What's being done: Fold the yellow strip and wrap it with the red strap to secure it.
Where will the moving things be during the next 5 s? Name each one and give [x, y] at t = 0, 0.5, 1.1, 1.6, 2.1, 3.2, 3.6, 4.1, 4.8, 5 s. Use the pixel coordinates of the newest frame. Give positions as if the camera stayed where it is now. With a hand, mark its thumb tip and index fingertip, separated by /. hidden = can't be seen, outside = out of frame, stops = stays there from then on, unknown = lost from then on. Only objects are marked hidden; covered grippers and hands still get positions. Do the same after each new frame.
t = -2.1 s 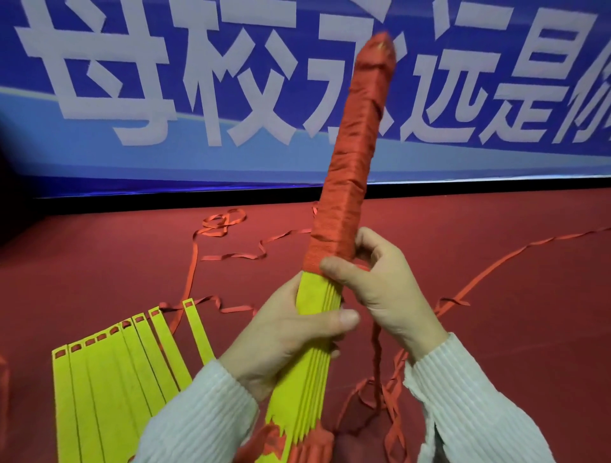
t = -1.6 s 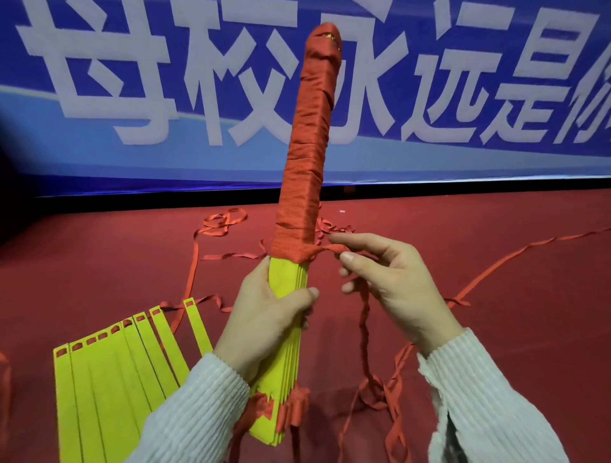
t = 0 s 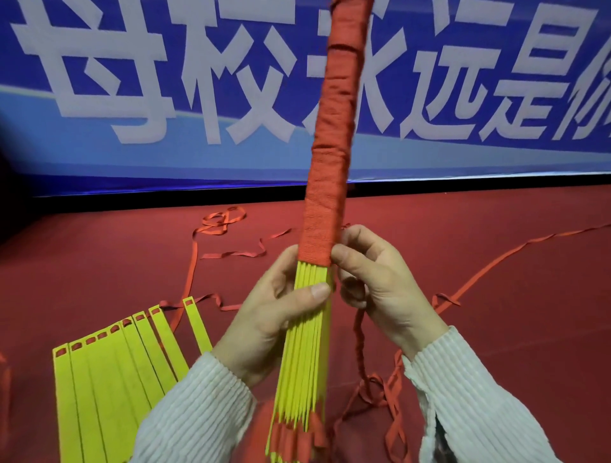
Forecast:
bundle of folded yellow strips: [318, 248] [294, 237] [290, 233] [292, 232] [320, 272] [295, 232] [309, 241] [327, 237] [291, 234] [285, 230]
long red strap: [327, 251] [323, 248] [314, 264] [307, 257] [326, 272] [312, 262] [314, 253] [329, 241] [307, 257] [306, 259]
left hand: [330, 293]/[333, 253] [320, 284]/[310, 270] [314, 282]/[302, 269] [315, 279]/[303, 256] [353, 344]/[352, 326] [316, 284]/[299, 272] [339, 295]/[318, 267] [336, 301]/[318, 278] [316, 278]/[288, 279] [311, 276]/[283, 278]
right hand: [334, 253]/[337, 250] [337, 262]/[332, 241] [330, 259]/[336, 276] [325, 258]/[325, 259] [326, 282]/[306, 250] [327, 247]/[322, 277] [321, 255]/[325, 249] [312, 254]/[329, 229] [320, 260]/[319, 264] [317, 262]/[318, 269]

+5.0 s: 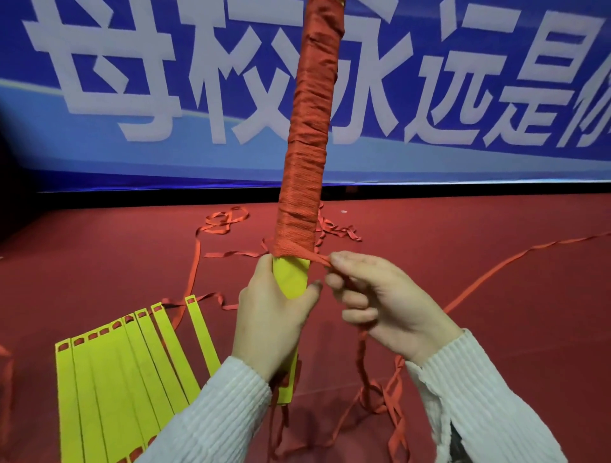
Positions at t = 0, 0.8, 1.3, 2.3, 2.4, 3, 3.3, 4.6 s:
bundle of folded yellow strips: [296, 229] [299, 225] [338, 239] [314, 229] [313, 230] [300, 225] [310, 226] [294, 240]
long red strap: [317, 258] [315, 252] [336, 246] [333, 250] [328, 264] [312, 252] [315, 253] [318, 257]
left hand: [320, 275]/[292, 276] [313, 274]/[290, 267] [351, 312]/[346, 282] [319, 282]/[308, 269] [313, 287]/[304, 271] [305, 279]/[297, 267] [315, 279]/[289, 261] [320, 284]/[298, 279]
right hand: [328, 262]/[329, 268] [331, 254]/[323, 259] [333, 261]/[340, 236] [347, 247]/[348, 272] [334, 257]/[350, 284] [330, 258]/[313, 251] [326, 258]/[334, 265] [337, 257]/[324, 241]

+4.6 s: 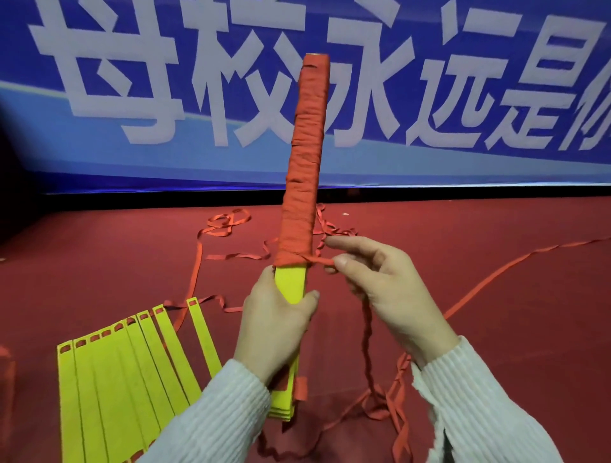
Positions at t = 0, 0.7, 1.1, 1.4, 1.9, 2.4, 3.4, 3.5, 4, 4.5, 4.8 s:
bundle of folded yellow strips: [294, 243] [300, 235] [300, 237] [319, 238] [335, 250] [313, 235] [300, 233] [301, 233] [305, 233] [321, 239] [324, 243]
long red strap: [319, 261] [318, 269] [308, 266] [329, 256] [336, 257] [337, 260] [311, 259] [315, 261] [318, 252] [332, 258] [332, 259]
left hand: [321, 288]/[299, 283] [314, 280]/[294, 262] [313, 280]/[292, 260] [337, 290]/[297, 260] [345, 303]/[338, 291] [327, 284]/[313, 278] [301, 284]/[294, 255] [301, 285]/[295, 255] [308, 283]/[298, 250] [328, 287]/[301, 265] [335, 291]/[311, 267]
right hand: [338, 261]/[325, 245] [334, 283]/[317, 262] [319, 270]/[323, 281] [333, 251]/[353, 268] [338, 257]/[360, 256] [349, 257]/[338, 257] [321, 252]/[343, 285] [314, 271]/[324, 274] [337, 252]/[328, 249] [345, 255]/[339, 265] [338, 254]/[354, 278]

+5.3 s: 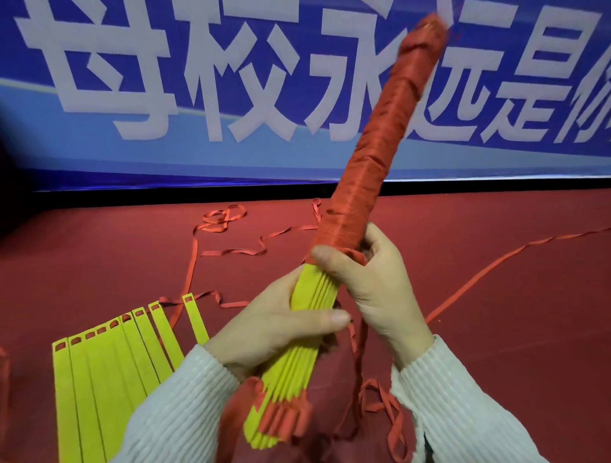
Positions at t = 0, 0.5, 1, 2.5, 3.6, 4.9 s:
bundle of folded yellow strips: [332, 253] [295, 230] [290, 230] [295, 228] [326, 257] [293, 227]
long red strap: [346, 250] [320, 236] [311, 250] [316, 265] [345, 275] [312, 253]
left hand: [348, 314]/[346, 280] [318, 280]/[302, 268] [317, 277]/[300, 267] [308, 278]/[294, 261] [347, 318]/[338, 296] [315, 274]/[291, 249]
right hand: [312, 254]/[330, 236] [343, 239]/[331, 224] [328, 255]/[327, 262] [339, 263]/[332, 270] [350, 286]/[363, 245] [318, 249]/[324, 262]

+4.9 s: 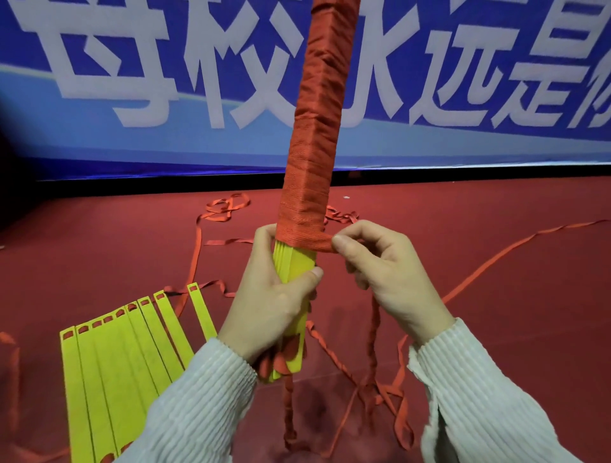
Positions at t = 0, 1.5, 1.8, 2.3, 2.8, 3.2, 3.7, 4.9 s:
bundle of folded yellow strips: [302, 215] [251, 197] [267, 205] [284, 211] [290, 212] [300, 217] [312, 219] [298, 221]
long red strap: [323, 242] [394, 210] [364, 215] [303, 255] [310, 253] [311, 246] [328, 245] [330, 251]
left hand: [325, 265]/[300, 239] [280, 249]/[263, 242] [291, 258]/[269, 254] [302, 266]/[281, 257] [304, 272]/[287, 249] [311, 273]/[284, 243] [331, 280]/[299, 250] [321, 280]/[316, 255]
right hand: [329, 239]/[336, 252] [495, 164]/[473, 157] [446, 190]/[407, 201] [357, 295]/[342, 281] [325, 263]/[307, 250] [324, 250]/[327, 253] [340, 238]/[377, 258] [310, 256]/[323, 225]

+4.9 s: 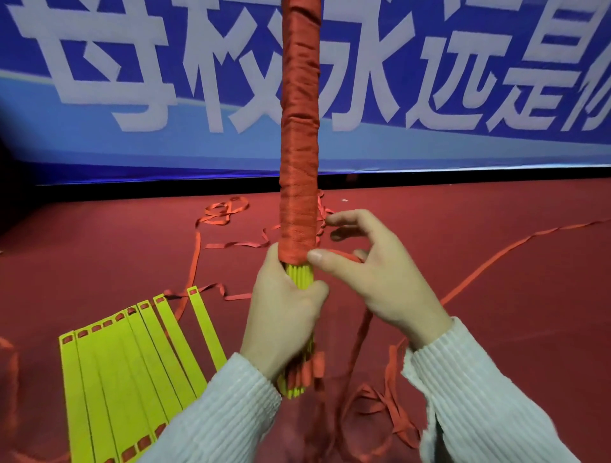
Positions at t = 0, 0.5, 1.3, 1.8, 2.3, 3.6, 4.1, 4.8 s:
bundle of folded yellow strips: [298, 224] [289, 220] [326, 227] [294, 211] [306, 215] [347, 219] [341, 222] [347, 228]
long red strap: [329, 253] [313, 256] [330, 237] [329, 233] [328, 243] [349, 220] [341, 224] [349, 225]
left hand: [321, 281]/[316, 257] [313, 281]/[304, 255] [363, 298]/[341, 252] [326, 273]/[307, 239] [334, 280]/[318, 245] [354, 299]/[332, 281] [351, 301]/[337, 264] [357, 302]/[347, 280]
right hand: [310, 257]/[322, 228] [324, 256]/[314, 256] [325, 244]/[342, 230] [353, 234]/[341, 224] [338, 235]/[339, 260] [303, 232]/[321, 238] [302, 231]/[321, 222] [311, 231]/[324, 220]

